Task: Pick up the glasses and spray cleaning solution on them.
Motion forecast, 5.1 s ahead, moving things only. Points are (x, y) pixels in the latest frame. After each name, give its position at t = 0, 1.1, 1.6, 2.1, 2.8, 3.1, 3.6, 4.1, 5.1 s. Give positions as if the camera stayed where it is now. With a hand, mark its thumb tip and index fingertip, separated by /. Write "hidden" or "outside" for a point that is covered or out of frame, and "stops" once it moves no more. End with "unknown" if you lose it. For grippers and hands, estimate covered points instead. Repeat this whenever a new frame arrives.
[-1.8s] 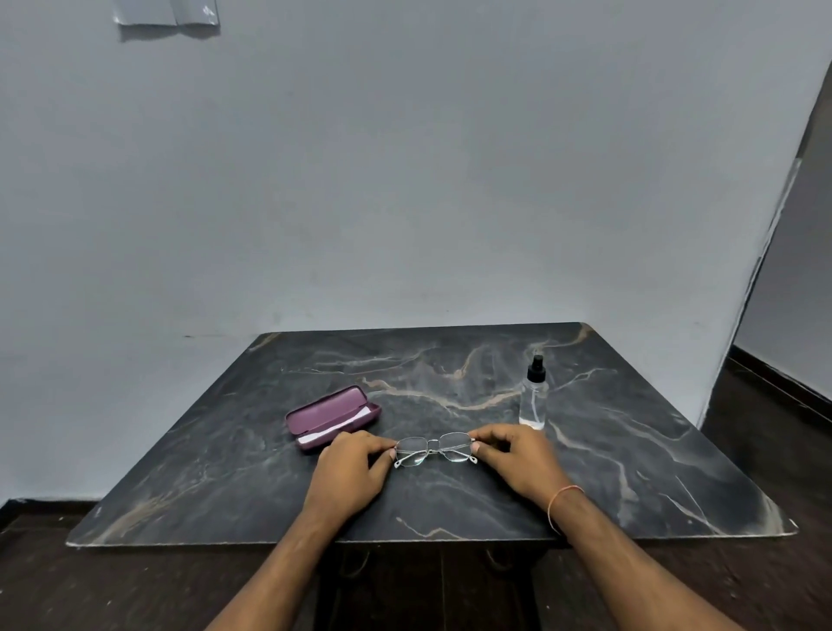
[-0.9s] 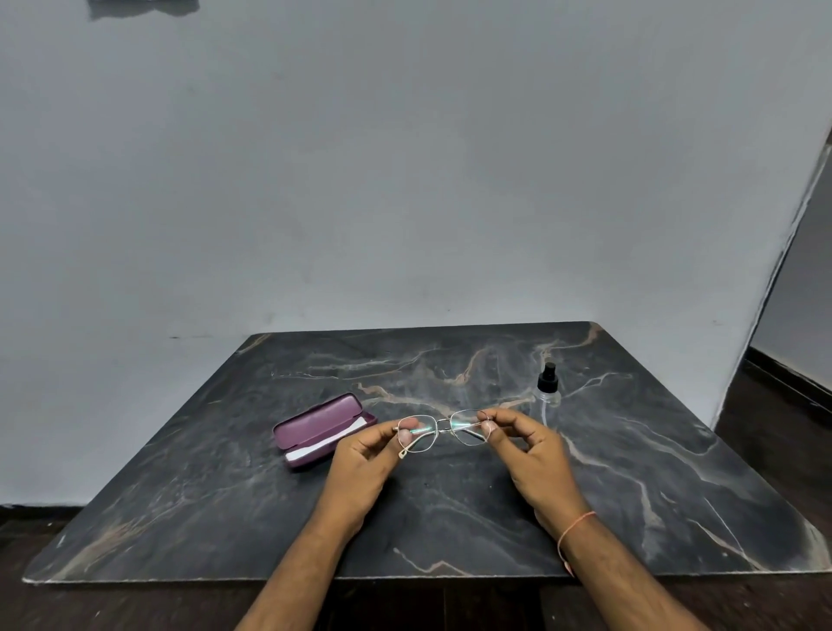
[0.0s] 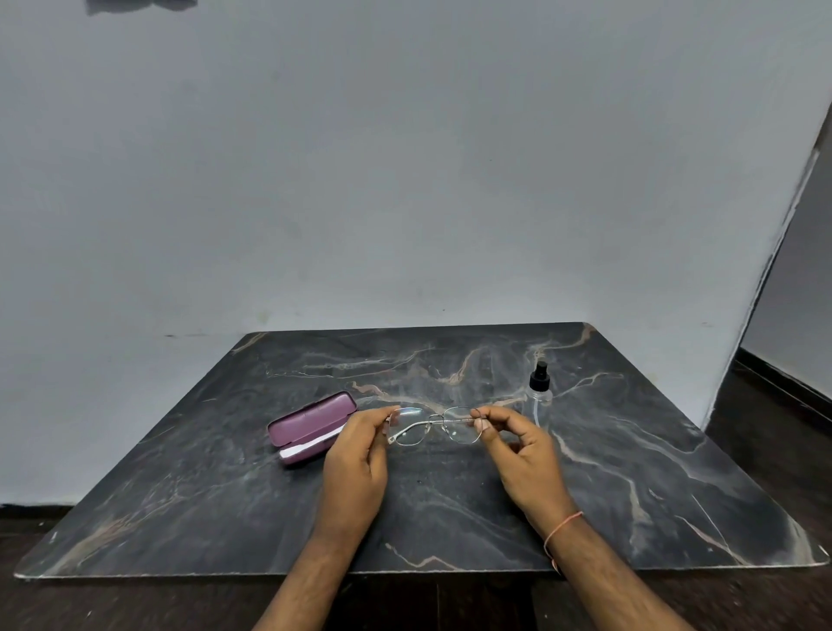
clear spray bottle with black nozzle: (538, 401) (538, 401) (538, 401) (538, 401) (521, 434) (494, 452) (502, 447) (467, 459) (465, 498)
left hand: (381, 431)/(397, 408) (390, 432)/(405, 400) (395, 428)/(409, 419) (391, 428)/(407, 425) (393, 427)/(406, 419) (387, 424)/(402, 418) (389, 423)/(403, 418) (395, 424)/(406, 419) (382, 421)/(396, 416)
right hand: (478, 423)/(474, 412) (487, 424)/(483, 406) (490, 424)/(486, 409) (517, 408)/(570, 374) (505, 439)/(521, 377) (476, 453)/(481, 399) (482, 449)/(485, 400) (447, 462)/(446, 414) (445, 457)/(436, 433)

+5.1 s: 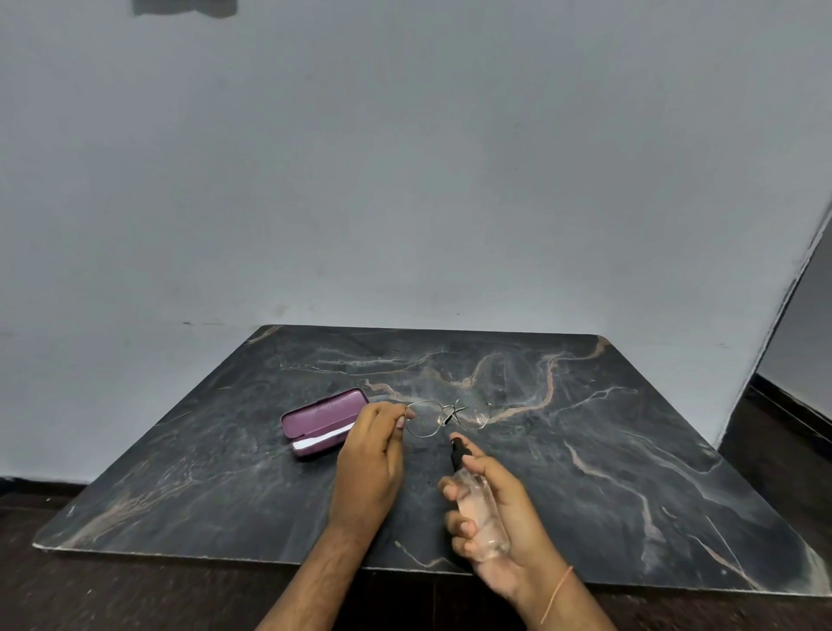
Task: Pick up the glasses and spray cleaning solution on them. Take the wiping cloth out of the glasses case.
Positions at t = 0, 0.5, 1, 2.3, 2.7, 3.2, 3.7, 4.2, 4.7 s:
metal-framed glasses: (446, 416) (447, 417) (443, 415) (445, 416) (445, 418) (449, 419) (455, 423) (464, 433) (471, 444)
clear spray bottle with black nozzle: (477, 502) (450, 489) (463, 494) (498, 496) (515, 483) (560, 417) stops
left hand: (397, 419)/(411, 416) (396, 416)/(412, 415) (389, 413)/(406, 411) (392, 414)/(408, 413) (393, 414)/(410, 411) (395, 416)/(412, 416) (397, 421)/(415, 417) (407, 427)/(422, 421) (411, 439)/(425, 431)
right hand: (460, 459)/(451, 435) (438, 450)/(423, 460) (462, 453)/(450, 475) (495, 452)/(480, 468) (525, 447)/(513, 451) (548, 401)/(553, 384) (575, 410)/(591, 383) (517, 438)/(500, 422) (511, 444)/(500, 432)

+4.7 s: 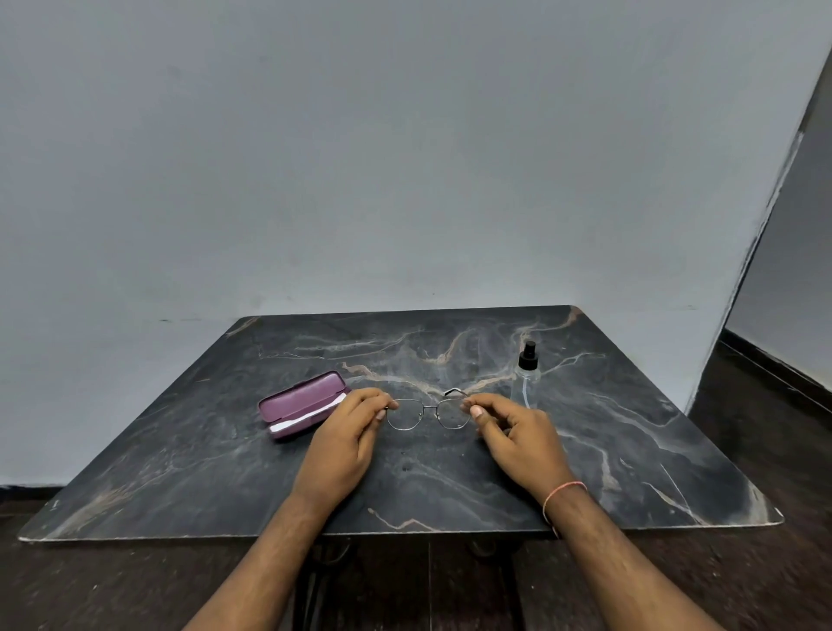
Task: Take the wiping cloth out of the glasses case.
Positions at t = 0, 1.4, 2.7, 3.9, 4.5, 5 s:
metal-framed glasses: (429, 411) (412, 425) stops
white wiping cloth: (307, 415) (307, 415) (304, 426) (396, 416) (411, 438) (402, 449)
left hand: (380, 413)/(394, 405) (341, 426)/(349, 408) (293, 429)/(275, 421) (288, 424)/(280, 417) (391, 426)/(399, 428) (398, 441)/(402, 444)
right hand: (475, 411)/(465, 401) (469, 429)/(466, 410) (313, 417)/(332, 405) (417, 411)/(415, 408) (430, 434)/(429, 427) (417, 442)/(416, 418)

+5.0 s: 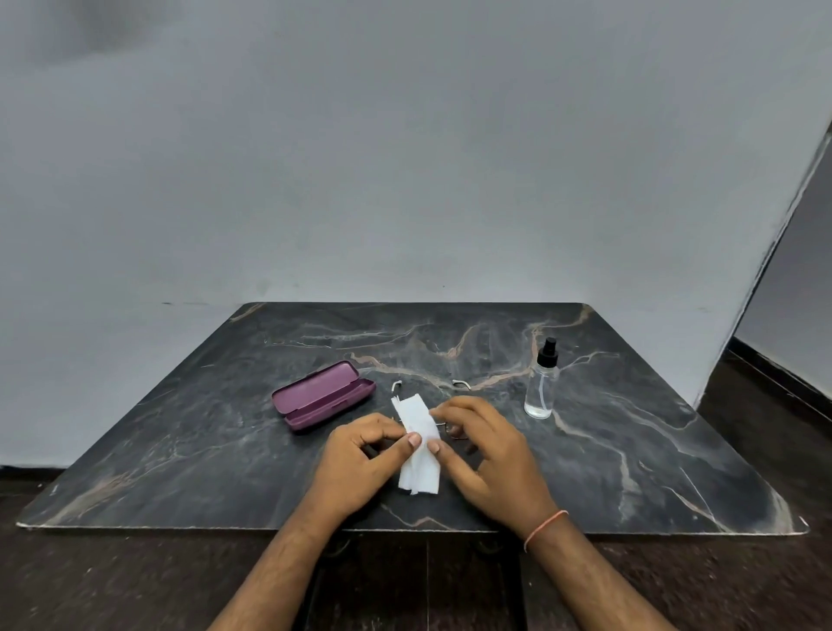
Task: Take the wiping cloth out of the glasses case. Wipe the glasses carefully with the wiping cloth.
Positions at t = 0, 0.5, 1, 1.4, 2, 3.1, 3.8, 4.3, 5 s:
metal-framed glasses: (439, 423) (439, 423) (439, 423) (439, 423) (439, 423) (439, 423) (441, 425) (441, 385) (439, 381)
white wiping cloth: (419, 444) (420, 440) (427, 438) (422, 444) (424, 448) (466, 420) (504, 404) (476, 408) (441, 388)
left hand: (415, 436)/(418, 439) (412, 434)/(419, 435) (417, 444)/(419, 438) (411, 435)/(409, 428) (411, 433)/(412, 421) (362, 412)/(373, 402) (396, 422)/(403, 419) (399, 397)/(406, 397) (413, 394)/(419, 397)
right hand: (436, 437)/(434, 413) (434, 436)/(436, 407) (436, 441)/(437, 416) (437, 438)/(435, 418) (424, 456)/(426, 418) (471, 412)/(468, 404) (510, 396)/(507, 388) (483, 402)/(481, 392) (447, 400)/(444, 383)

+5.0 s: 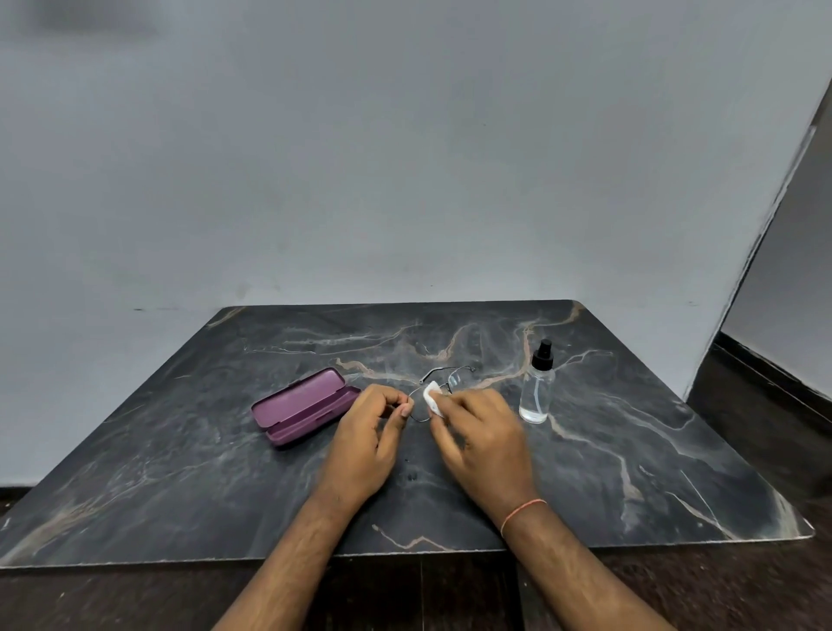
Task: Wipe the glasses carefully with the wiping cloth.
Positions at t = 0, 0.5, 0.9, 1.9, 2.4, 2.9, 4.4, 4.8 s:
white wiping cloth: (433, 397) (424, 398) (432, 390) (425, 395) (426, 399) (418, 404) (434, 401) (449, 420)
right hand: (440, 410)/(436, 392) (432, 414)/(423, 391) (438, 407)/(435, 382) (435, 415)/(426, 389) (435, 416)/(428, 395) (429, 422)/(420, 401) (441, 414)/(434, 400) (456, 407)/(445, 407)

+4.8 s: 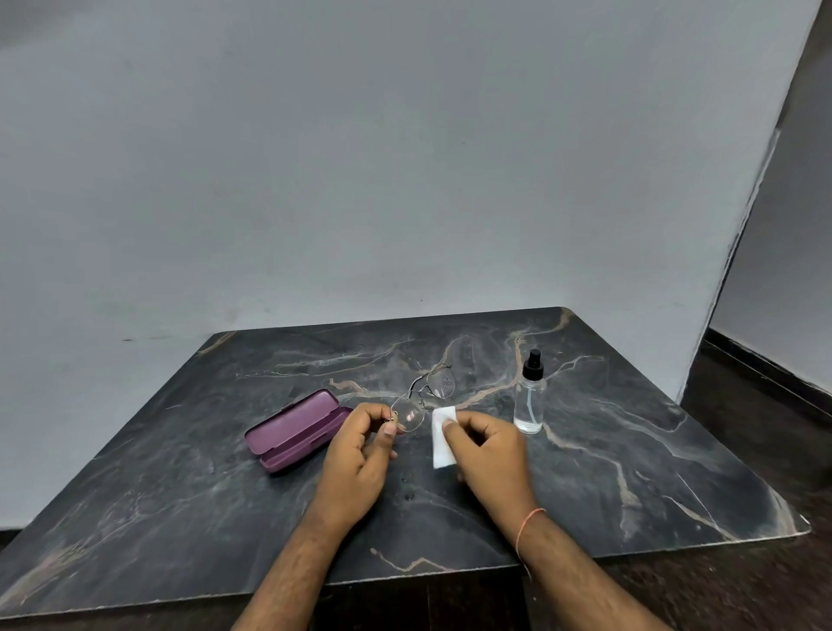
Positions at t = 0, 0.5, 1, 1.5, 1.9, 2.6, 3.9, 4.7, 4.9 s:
metal-framed glasses: (422, 396) (430, 396) (425, 394) (429, 401) (425, 403) (424, 402) (429, 409) stops
white wiping cloth: (443, 436) (428, 437) (431, 438) (424, 442) (419, 447) (417, 448) (409, 457) (413, 459) (420, 453)
left hand: (390, 422)/(397, 420) (404, 429)/(398, 397) (416, 436)/(402, 392) (416, 441)/(406, 400) (414, 436)/(402, 403) (414, 441)/(399, 402) (419, 452)/(404, 404) stops
right hand: (449, 422)/(438, 423) (428, 423)/(416, 424) (428, 425)/(414, 423) (424, 424)/(405, 422) (420, 427)/(404, 429) (421, 432)/(403, 427) (406, 450)/(393, 446) (409, 450)/(389, 444) (414, 442)/(402, 438)

